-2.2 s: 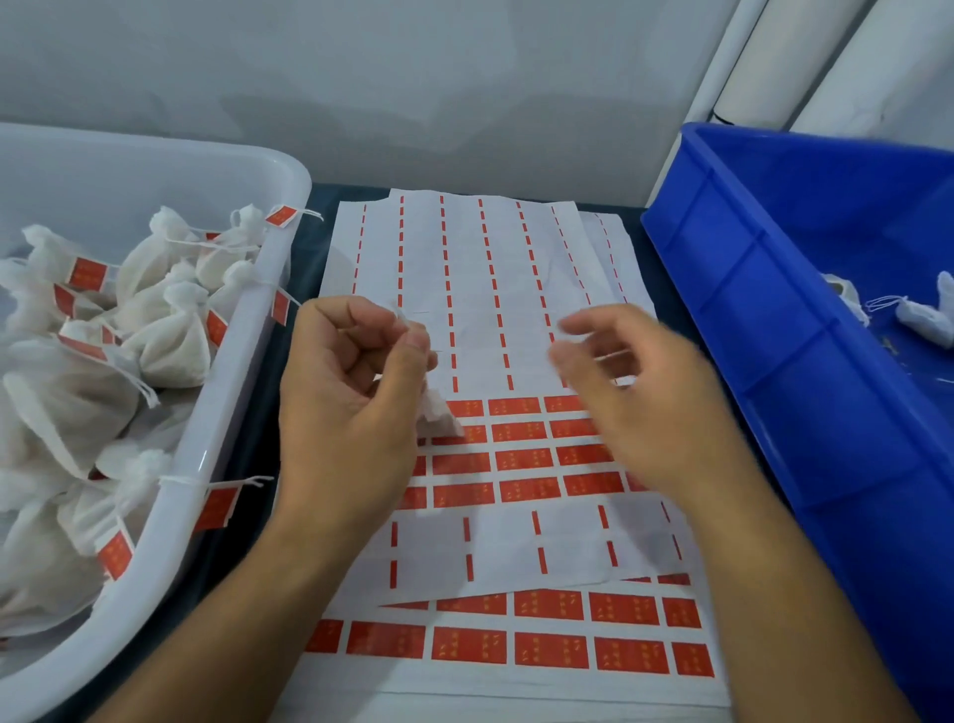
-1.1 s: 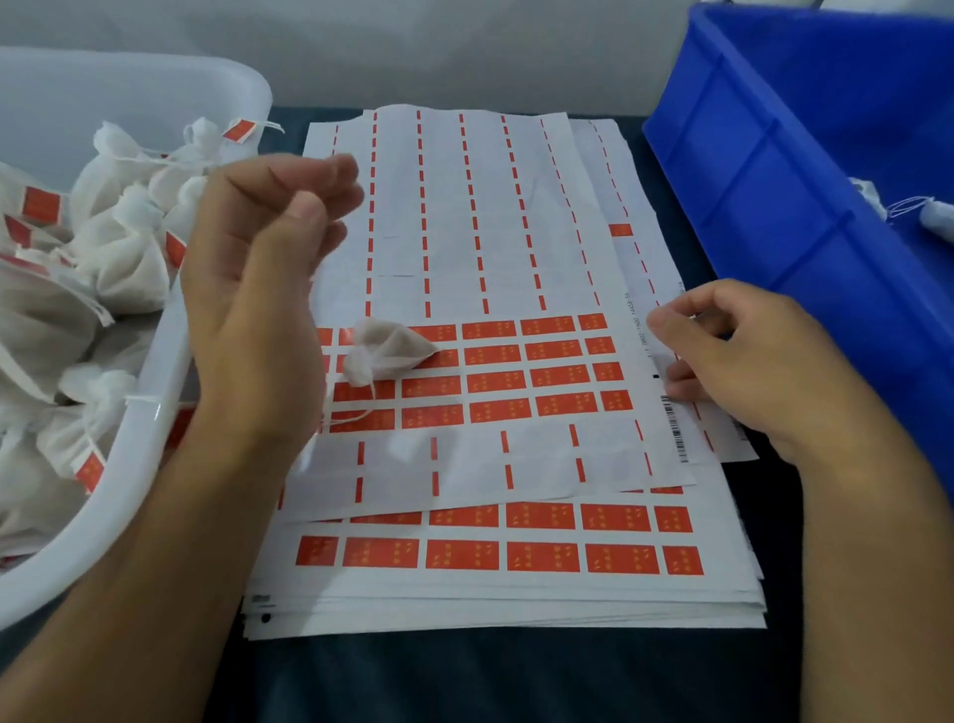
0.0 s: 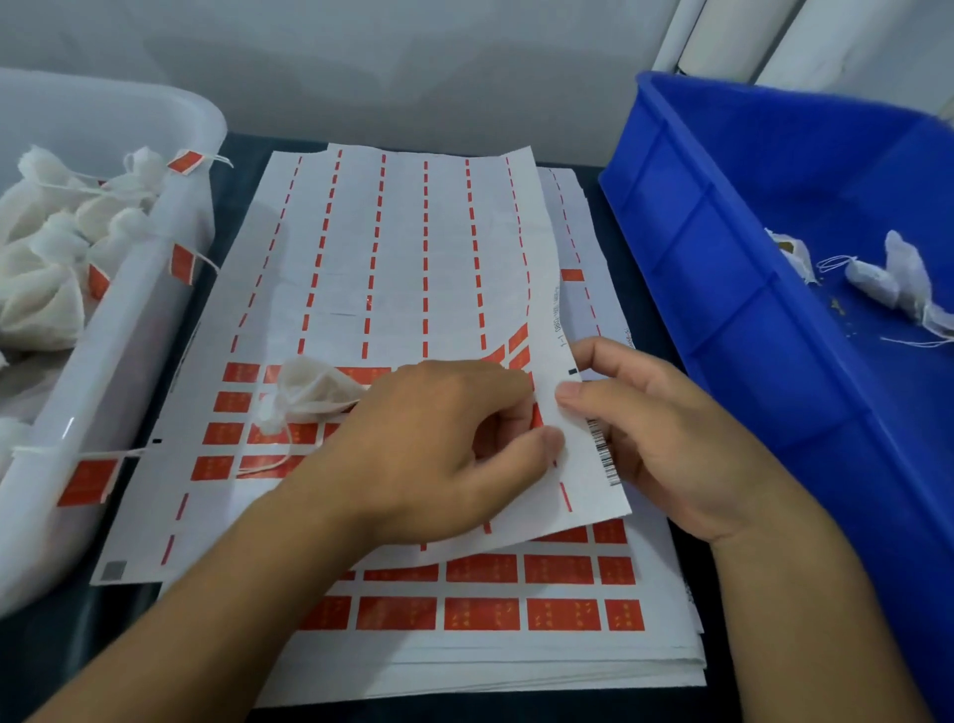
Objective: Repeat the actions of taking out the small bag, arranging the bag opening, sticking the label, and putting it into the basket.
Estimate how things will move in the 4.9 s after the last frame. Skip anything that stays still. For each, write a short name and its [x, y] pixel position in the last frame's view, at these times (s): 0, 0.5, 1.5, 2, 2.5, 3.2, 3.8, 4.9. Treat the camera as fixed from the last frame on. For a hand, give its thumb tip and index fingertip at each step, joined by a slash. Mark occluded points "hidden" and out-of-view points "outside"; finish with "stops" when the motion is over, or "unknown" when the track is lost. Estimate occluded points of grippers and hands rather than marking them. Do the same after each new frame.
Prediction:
small white drawstring bag: [310, 391] [310, 391] [310, 391] [310, 391] [347, 385] [456, 394] [462, 422] [443, 390]
sheet of red stickers: [396, 340] [392, 343] [386, 323] stops
red label sticker: [535, 416] [518, 400] [481, 365] [439, 397] [466, 303] [523, 279] [525, 281] [511, 285]
left hand: [567, 431]/[510, 454] [539, 411]/[512, 452] [489, 372]/[477, 420] [454, 396]/[436, 422] [366, 404]/[348, 308] [445, 400]/[497, 348] [486, 386]/[482, 340] [441, 353]/[447, 278]
right hand: [562, 385]/[532, 376] [556, 385]/[526, 374] [562, 361]/[567, 311] [458, 384]/[436, 393] [511, 303]/[499, 322] [559, 281]/[541, 297] [563, 279]/[541, 299] [515, 313]/[506, 292]

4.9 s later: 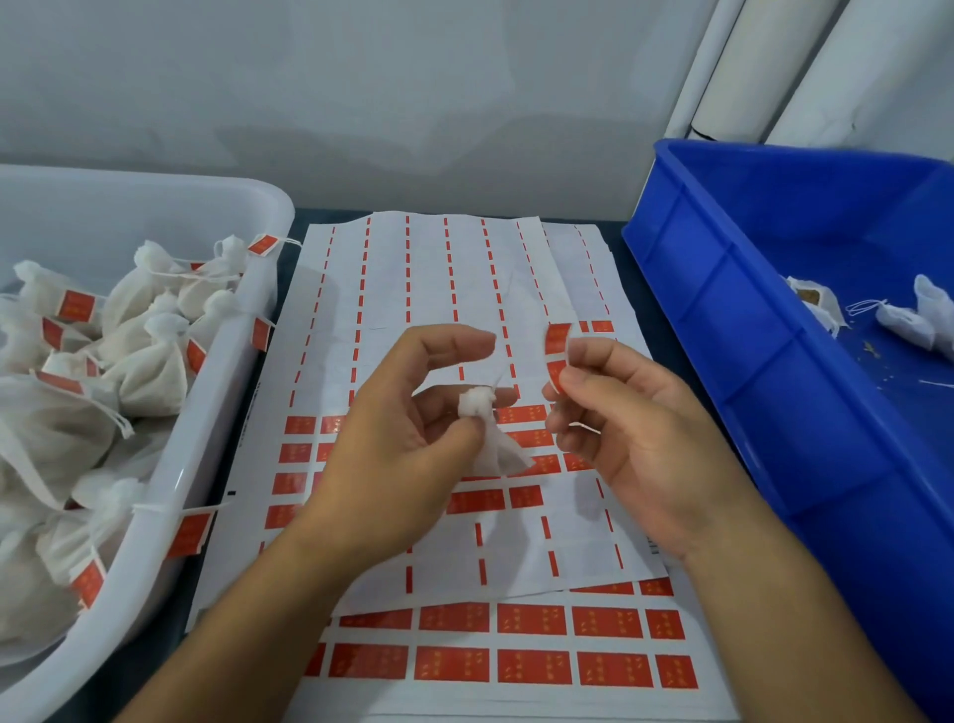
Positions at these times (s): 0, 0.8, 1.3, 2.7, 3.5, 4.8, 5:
small white drawstring bag: [492, 443] [499, 451] [510, 446] [501, 514] [497, 516] [481, 449] [478, 444]
red label sticker: [558, 352] [543, 377] [598, 351] [517, 428] [519, 429] [536, 388] [540, 386]
left hand: [490, 409]/[498, 344] [508, 417]/[512, 348] [542, 456]/[545, 397] [542, 451]/[567, 402] [523, 430]/[549, 380] [552, 420]/[516, 351] [549, 422]/[538, 375]
right hand: [557, 371]/[549, 354] [550, 380]/[533, 369] [597, 370]/[573, 368] [529, 440]/[586, 413] [521, 442]/[550, 369] [548, 374]/[571, 358] [548, 375]/[584, 366]

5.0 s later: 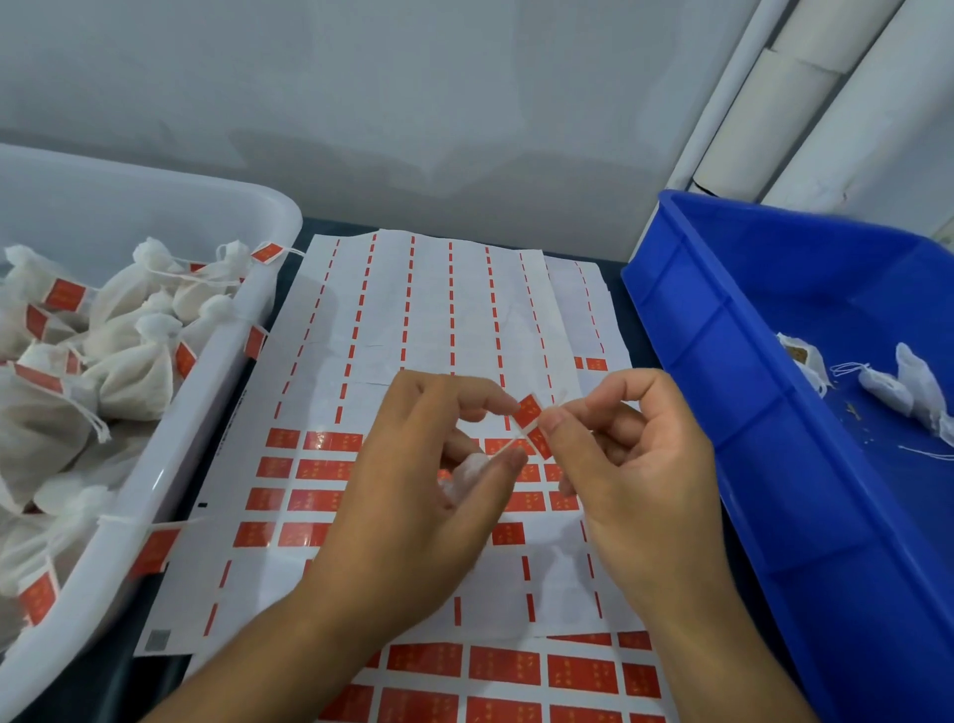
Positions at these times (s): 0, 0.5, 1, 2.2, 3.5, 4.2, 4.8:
small white drawstring bag: [468, 480] [461, 476] [443, 468] [152, 264] outside stops
red label sticker: [534, 423] [523, 434] [510, 427] hidden [36, 332] stops
left hand: [543, 465]/[537, 417] [519, 444]/[524, 416] [506, 429]/[499, 435] unknown
right hand: [545, 415]/[581, 410] [538, 418]/[579, 432] [519, 427]/[538, 390] [21, 35]/[24, 77] [915, 527]/[946, 480] [815, 413]/[814, 421] [819, 440]/[823, 431]

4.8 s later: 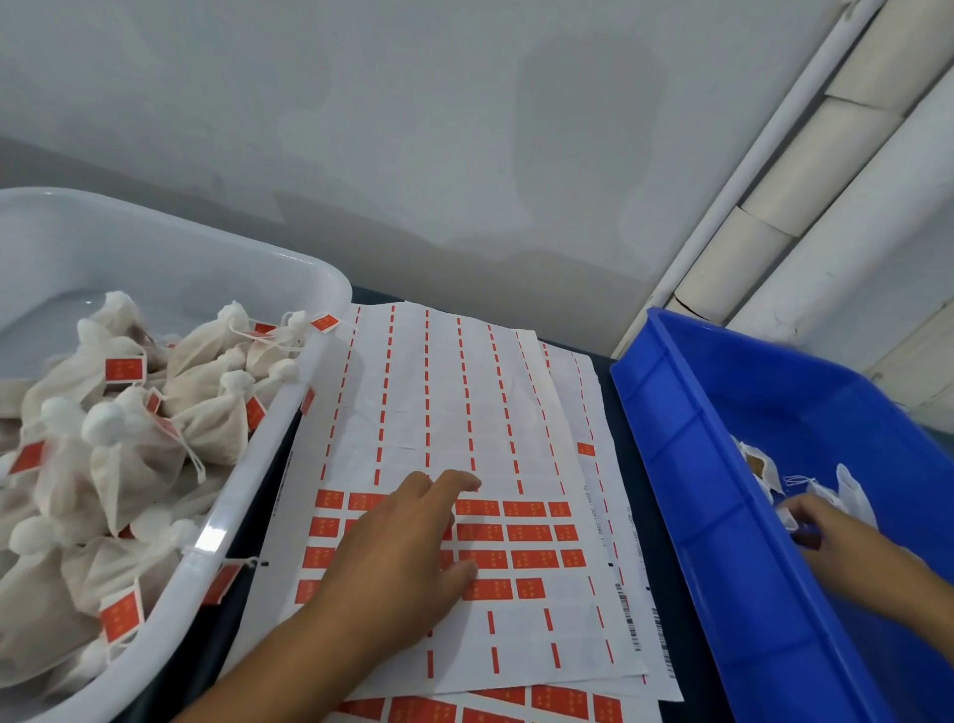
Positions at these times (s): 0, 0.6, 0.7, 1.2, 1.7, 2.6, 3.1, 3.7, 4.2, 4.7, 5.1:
small white drawstring bag: [787, 519] [796, 513] [798, 512] [805, 508] [660, 360] [445, 450] [476, 500] [519, 505] [473, 471] [444, 456] [450, 474]
left hand: [493, 553]/[480, 465] [493, 551]/[479, 455] [492, 550]/[479, 456] [494, 539]/[479, 456] [466, 437]/[466, 408] [453, 450]/[437, 424] [511, 521]/[496, 488] [514, 485]/[501, 473] [459, 458]/[486, 488] [435, 433]/[454, 498] [483, 497]/[463, 503]
right hand: [771, 544]/[774, 536] [773, 528]/[769, 540] [774, 528]/[772, 539] [836, 517]/[842, 538] [696, 296]/[685, 332] [514, 427]/[488, 470] [540, 452]/[518, 488] [586, 442]/[553, 458] [470, 500]/[439, 506] [491, 476]/[467, 495] [494, 473]/[494, 457]

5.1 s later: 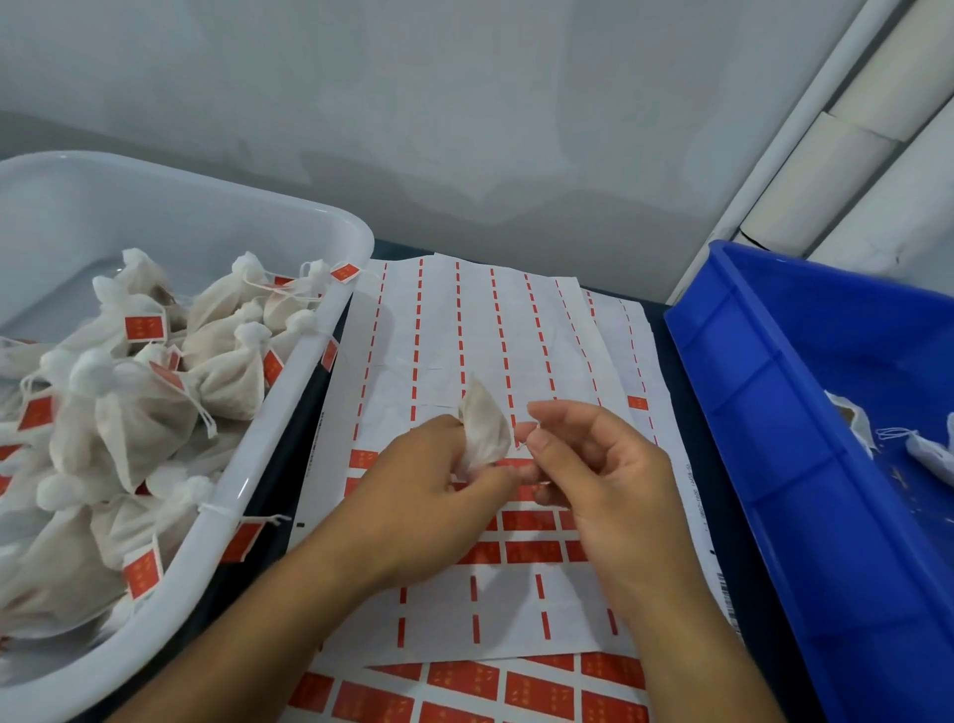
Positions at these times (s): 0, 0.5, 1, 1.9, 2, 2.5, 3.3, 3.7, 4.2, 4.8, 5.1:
small white drawstring bag: [483, 429] [499, 493] [517, 506] [504, 494] [517, 494] [543, 471] [528, 470] [548, 487] [553, 476] [528, 481] [532, 479]
left hand: [522, 455]/[499, 461] [536, 484]/[516, 524] [496, 461]/[503, 515] [467, 411]/[476, 458] [478, 427]/[479, 473] [535, 452]/[564, 473] [521, 422]/[513, 433] [532, 427]/[529, 439] [517, 435]/[515, 449] [514, 419]/[518, 454] [511, 430]/[512, 464]
right hand: [533, 428]/[532, 409] [510, 468]/[502, 417] [521, 466]/[516, 417] [510, 489]/[490, 442] [512, 485]/[496, 443] [554, 434]/[537, 427] [545, 415]/[516, 415] [548, 432]/[525, 438] [544, 417]/[517, 433] [527, 419]/[507, 435] [536, 415]/[518, 438]

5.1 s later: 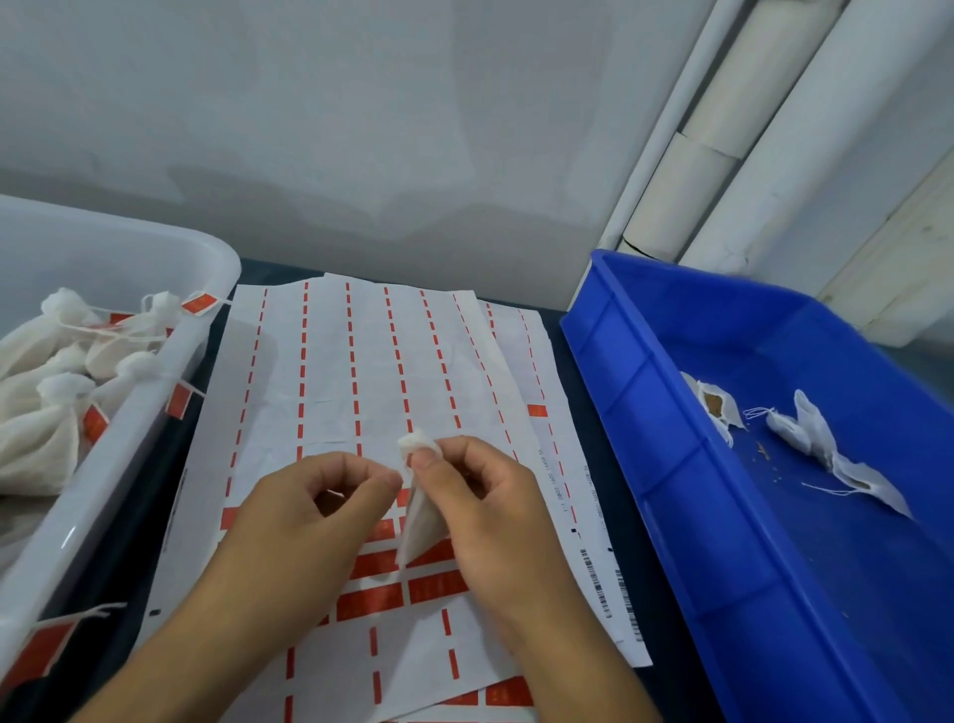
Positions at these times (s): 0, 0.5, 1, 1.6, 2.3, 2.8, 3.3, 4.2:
small white drawstring bag: [419, 510] [426, 501] [399, 516] [365, 562] [404, 525] [361, 531] [375, 529] [289, 480]
left hand: [395, 460]/[400, 496] [363, 437]/[384, 467] [329, 424]/[352, 445] [347, 435]/[370, 456] [335, 421]/[348, 437] [299, 393]/[336, 410] [296, 396]/[329, 418] [285, 389]/[303, 402]
right hand: [416, 443]/[403, 468] [428, 434]/[400, 445] [381, 468]/[382, 469] [353, 504]/[352, 489] [329, 508]/[344, 511] [363, 494]/[341, 459] [376, 493]/[356, 458] [544, 496]/[538, 503]

